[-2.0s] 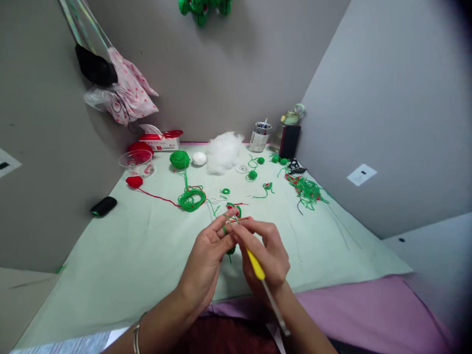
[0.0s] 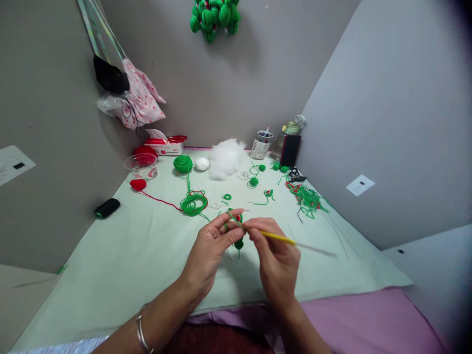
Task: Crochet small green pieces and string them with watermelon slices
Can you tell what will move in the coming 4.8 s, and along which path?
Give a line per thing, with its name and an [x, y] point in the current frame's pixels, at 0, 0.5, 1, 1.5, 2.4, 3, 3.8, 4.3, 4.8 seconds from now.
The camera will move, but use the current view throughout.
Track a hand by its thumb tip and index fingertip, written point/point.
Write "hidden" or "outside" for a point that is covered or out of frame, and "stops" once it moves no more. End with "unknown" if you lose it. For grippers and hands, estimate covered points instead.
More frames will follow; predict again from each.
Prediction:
yellow-handled crochet hook: [277, 238] [290, 234] [283, 236] [287, 225] [222, 165] [230, 167] [241, 173] [255, 195] [277, 217]
orange thread snips: hidden hidden hidden hidden [256, 222] [265, 226] [242, 219] [259, 261] [259, 261]
green crocheted ball with chain: [239, 241] [234, 246] [239, 248] [235, 246] [205, 201] [213, 200] [222, 204] [230, 221] [243, 248]
left hand: [246, 226]/[243, 210] [246, 229]/[240, 207] [250, 232]/[248, 213] [249, 228]/[249, 219] [200, 177]/[201, 173] [207, 178]/[208, 174] [221, 181]/[217, 177] [236, 198]/[229, 196] [258, 229]/[247, 198]
right hand: [251, 229]/[244, 226] [264, 230]/[254, 229] [257, 228]/[248, 227] [267, 222]/[257, 223] [274, 227]/[254, 225] [267, 229]/[249, 216] [231, 220]/[240, 235] [254, 218]/[246, 196] [266, 215]/[259, 210]

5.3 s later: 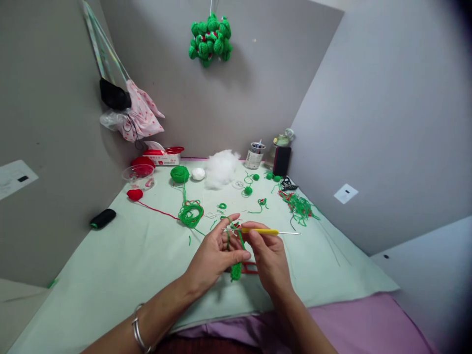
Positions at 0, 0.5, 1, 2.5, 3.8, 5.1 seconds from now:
yellow-handled crochet hook: [262, 232] [269, 221] [328, 233] [286, 247] [287, 243] [280, 255]
green crocheted ball with chain: [236, 269] [250, 246] [308, 264] [243, 260] [274, 282] [242, 265]
small green crocheted ring: [222, 206] [222, 206] [222, 206] [222, 206] [222, 206] [227, 244]
loose coil of green yarn: [190, 213] [190, 213] [173, 187] stops
left hand: [254, 253]/[242, 215] [238, 262]/[243, 241] [182, 174]/[183, 164] [255, 245]/[248, 219] [222, 203]/[220, 204] [236, 243]/[229, 241]
right hand: [249, 229]/[243, 226] [265, 217]/[260, 217] [327, 228]/[327, 227] [260, 240]/[256, 238] [282, 245]/[275, 253] [255, 249]/[248, 245]

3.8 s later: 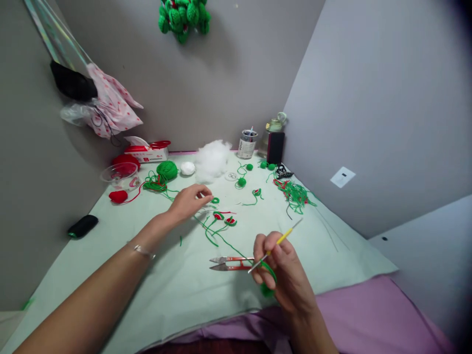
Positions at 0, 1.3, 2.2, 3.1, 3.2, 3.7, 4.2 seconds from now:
yellow-handled crochet hook: [281, 240] [272, 255] [265, 269] [272, 236] [274, 236] [271, 245] [286, 278]
green crocheted ball with chain: [267, 285] [231, 269] [226, 266] [245, 275] [244, 279] [229, 265] [236, 252]
small green crocheted ring: [215, 201] [215, 245] [221, 251] [246, 252] [249, 252] [229, 264] [234, 248]
left hand: [212, 198]/[210, 200] [225, 244]/[218, 241] [227, 248]/[222, 250] [237, 257]/[242, 259] [230, 248]/[232, 259] [193, 202]/[198, 211] [232, 246]/[233, 218]
right hand: [275, 243]/[268, 251] [246, 249]/[237, 246] [239, 260]/[227, 255] [261, 236]/[254, 239] [265, 235]/[257, 239] [249, 250]/[240, 255] [250, 256]/[241, 252]

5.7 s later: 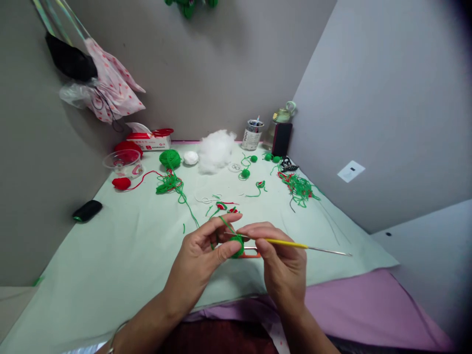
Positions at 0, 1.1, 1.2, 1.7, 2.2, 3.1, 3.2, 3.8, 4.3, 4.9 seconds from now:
yellow-handled crochet hook: [285, 243] [268, 287] [280, 271] [282, 232] [275, 269] [274, 241] [274, 242] [250, 280] [276, 238] [272, 245]
green crocheted ball with chain: [237, 247] [234, 259] [237, 262] [224, 264] [226, 247] [228, 250] [231, 253] [232, 251] [233, 250] [228, 252]
small green crocheted ring: [236, 243] [224, 243] [226, 244] [220, 246] [225, 246] [225, 247] [223, 244] [225, 249] [227, 252] hidden
left hand: [241, 240]/[241, 216] [237, 242]/[237, 216] [240, 245]/[241, 217] [233, 249]/[239, 221] [230, 234]/[230, 213] [234, 241]/[231, 213] [236, 240]/[233, 213] [234, 232]/[228, 206] [236, 236]/[230, 210] [237, 237]/[234, 217]
right hand: [255, 239]/[249, 237] [236, 253]/[228, 244] [241, 250]/[232, 244] [265, 233]/[255, 236] [239, 247]/[229, 241] [252, 234]/[242, 234] [244, 236]/[234, 234] stops

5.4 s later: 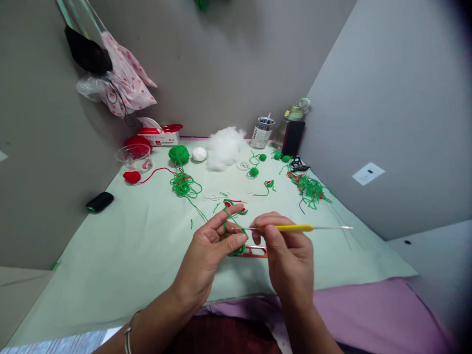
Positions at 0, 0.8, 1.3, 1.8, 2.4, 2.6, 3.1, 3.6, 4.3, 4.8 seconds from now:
yellow-handled crochet hook: [291, 228] [286, 231] [285, 223] [280, 221] [296, 233] [279, 228] [237, 251] [221, 272] [227, 274] [229, 235]
orange thread snips: [249, 252] [249, 252] [249, 252] [249, 252] [249, 252] [249, 252] [236, 251] [254, 233] [244, 227] [273, 214]
green crocheted ball with chain: [237, 248] [243, 255] [225, 251] [234, 249] [232, 254] [233, 249] [204, 248] [210, 260] [211, 268] [214, 251]
left hand: [247, 231]/[240, 205] [244, 228]/[243, 207] [240, 227]/[240, 209] [242, 234]/[241, 210] [238, 226]/[241, 210] [245, 230]/[245, 215] [216, 223]/[214, 218] [228, 234]/[228, 210] [233, 238]/[232, 213] [228, 222]/[222, 201]
right hand: [269, 223]/[259, 225] [255, 226]/[244, 224] [265, 221]/[255, 223] [259, 217]/[251, 217] [261, 228]/[252, 224] [258, 224]/[249, 225] [241, 256]/[233, 248] [245, 235]/[242, 221] [238, 232]/[236, 226] [227, 244]/[221, 237]

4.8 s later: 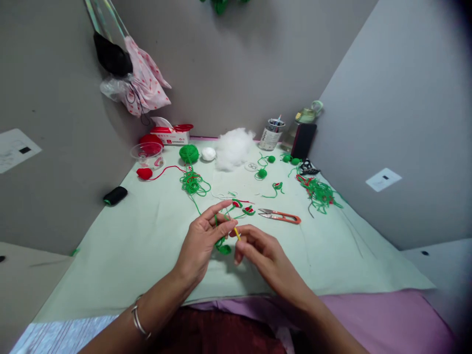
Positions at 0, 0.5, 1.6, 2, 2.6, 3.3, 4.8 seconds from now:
yellow-handled crochet hook: [237, 234] [259, 217] [250, 223] [250, 231] [250, 241] stops
orange thread snips: [280, 216] [280, 216] [280, 216] [280, 216] [270, 213] [248, 192] hidden
green crocheted ball with chain: [224, 248] [220, 248] [224, 262] [226, 250] [213, 214] [224, 209] [244, 186]
left hand: [239, 221]/[233, 200] [237, 227]/[234, 207] [241, 236]/[234, 244] [231, 254]/[233, 253] [227, 191]/[226, 195] [232, 189]/[231, 195] [222, 190]/[220, 191]
right hand: [237, 242]/[231, 235] [246, 225]/[245, 224] [241, 225]/[240, 240] [241, 241]/[244, 250] [273, 215]/[263, 212] [245, 191]/[235, 189] [242, 186]/[243, 189]

